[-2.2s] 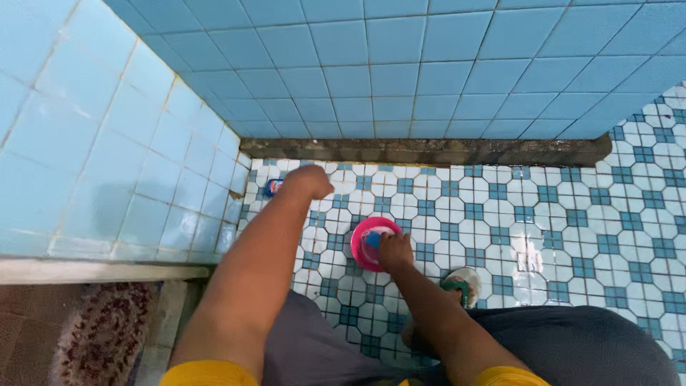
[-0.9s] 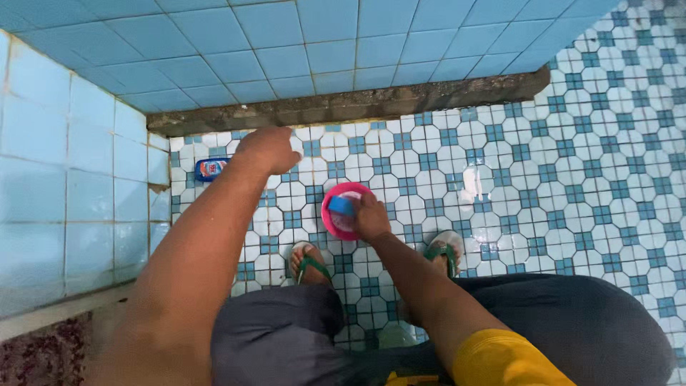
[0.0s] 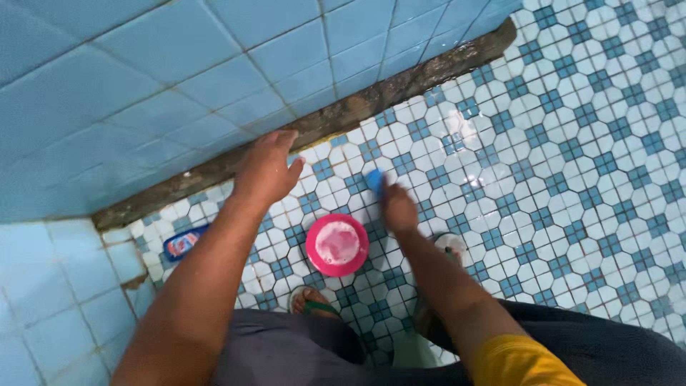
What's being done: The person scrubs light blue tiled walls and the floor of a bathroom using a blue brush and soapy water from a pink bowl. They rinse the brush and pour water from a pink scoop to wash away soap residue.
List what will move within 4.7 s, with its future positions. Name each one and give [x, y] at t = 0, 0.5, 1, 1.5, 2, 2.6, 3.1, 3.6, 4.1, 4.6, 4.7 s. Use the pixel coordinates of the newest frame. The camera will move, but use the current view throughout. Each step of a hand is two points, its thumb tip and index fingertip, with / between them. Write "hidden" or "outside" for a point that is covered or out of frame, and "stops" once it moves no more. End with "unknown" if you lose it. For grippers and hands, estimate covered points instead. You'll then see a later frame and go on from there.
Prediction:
blue scrub brush: [376, 181] [442, 139] [430, 112] [318, 159] [349, 140] [441, 135] [464, 156] [385, 196] [388, 181] [500, 168] [451, 164]
left hand: [302, 164]/[293, 134] [306, 170]/[303, 135] [301, 176]/[292, 145] [303, 177]/[290, 150] [305, 172]/[292, 147] [307, 172]/[294, 148] [308, 174]/[296, 149] [311, 170]/[298, 144] [314, 169]/[304, 139] [317, 172]/[304, 145] [317, 174]/[304, 147]
right hand: [383, 198]/[388, 175] [425, 159]/[439, 148] [425, 135]/[439, 120] [341, 169]/[337, 153] [359, 162]/[364, 139] [431, 152]/[448, 133] [454, 171]/[465, 166] [397, 212]/[406, 188] [392, 201]/[402, 177] [475, 171]/[501, 175] [436, 174]/[462, 161]

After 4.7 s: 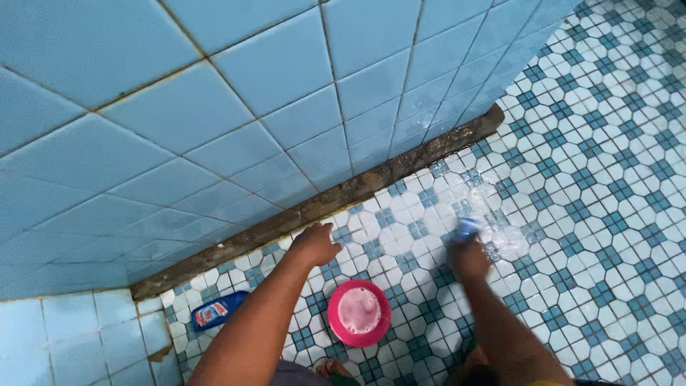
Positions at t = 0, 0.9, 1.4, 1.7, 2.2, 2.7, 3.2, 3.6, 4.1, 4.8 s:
blue scrub brush: [466, 231] [398, 239] [468, 204] [359, 263] [349, 311] [478, 200] [415, 219] [509, 181] [412, 189] [405, 196]
left hand: [341, 246]/[328, 222] [343, 245]/[333, 223] [335, 249]/[324, 228] [341, 245]/[330, 222] [340, 247]/[330, 221] [339, 245]/[330, 218] [356, 235]/[346, 205] stops
right hand: [452, 241]/[476, 228] [403, 254]/[414, 229] [457, 214]/[471, 216] [370, 278]/[373, 258] [363, 316]/[359, 300] [473, 213]/[482, 210] [430, 230]/[434, 219] [495, 194]/[509, 193] [422, 201]/[422, 192] [417, 209]/[419, 198]

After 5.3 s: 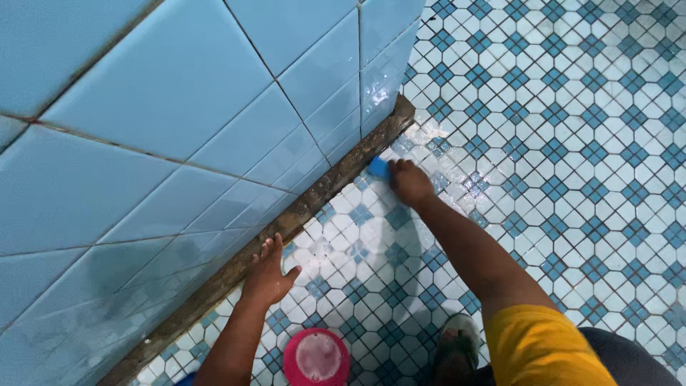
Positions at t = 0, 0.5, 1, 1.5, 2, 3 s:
blue scrub brush: [379, 168] [415, 169] [476, 186] [300, 258] [438, 186] [365, 236]
left hand: [298, 268]/[275, 234] [298, 270]/[273, 235] [295, 279]/[272, 242] [291, 287]/[266, 251] [287, 294]/[260, 260] [269, 361]/[233, 326]
right hand: [396, 174]/[396, 164] [421, 177]/[432, 167] [464, 195]/[475, 196] [323, 264]/[319, 248] [426, 202]/[442, 198] [374, 253]/[378, 235]

